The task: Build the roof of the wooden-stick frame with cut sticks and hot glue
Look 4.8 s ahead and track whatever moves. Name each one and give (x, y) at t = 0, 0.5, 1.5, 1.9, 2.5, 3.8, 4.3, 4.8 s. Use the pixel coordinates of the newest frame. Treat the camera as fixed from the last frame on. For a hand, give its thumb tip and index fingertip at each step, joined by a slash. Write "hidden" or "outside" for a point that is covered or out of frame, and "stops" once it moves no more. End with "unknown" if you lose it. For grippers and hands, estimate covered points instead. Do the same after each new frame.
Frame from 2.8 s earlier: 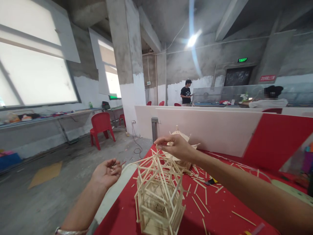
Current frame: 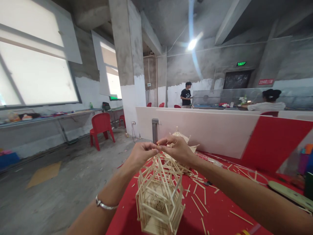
left hand: (161, 151)/(160, 151) (160, 151)/(160, 151) (146, 163)/(148, 167) (165, 219)/(177, 230) (172, 234)/outside (164, 146)/(160, 149) (164, 148)/(160, 152) (162, 149)/(159, 152)
right hand: (159, 147)/(157, 146) (159, 147)/(157, 145) (156, 200)/(149, 198) outside outside (190, 195)/(187, 188) (168, 192)/(162, 190) (169, 192)/(162, 190)

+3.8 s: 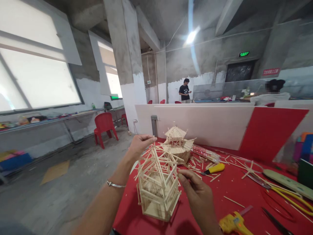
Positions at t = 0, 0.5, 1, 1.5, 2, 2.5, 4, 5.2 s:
right hand: (180, 179)/(178, 175) (160, 177)/(155, 176) stops

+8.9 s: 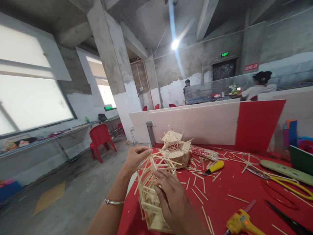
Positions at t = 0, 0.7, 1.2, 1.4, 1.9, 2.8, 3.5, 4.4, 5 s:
left hand: (153, 151)/(151, 153) (153, 151)/(151, 154) (153, 151)/(151, 154) (154, 151)/(152, 154) (154, 151)/(152, 154) (147, 147)/(147, 157) (152, 150)/(151, 154) stops
right hand: (159, 188)/(154, 188) (160, 188)/(154, 188) (160, 188)/(154, 188) (160, 188)/(154, 188) (160, 189)/(154, 189) (155, 150)/(152, 150) (156, 151)/(153, 150) (156, 152)/(153, 152) (155, 152)/(153, 153)

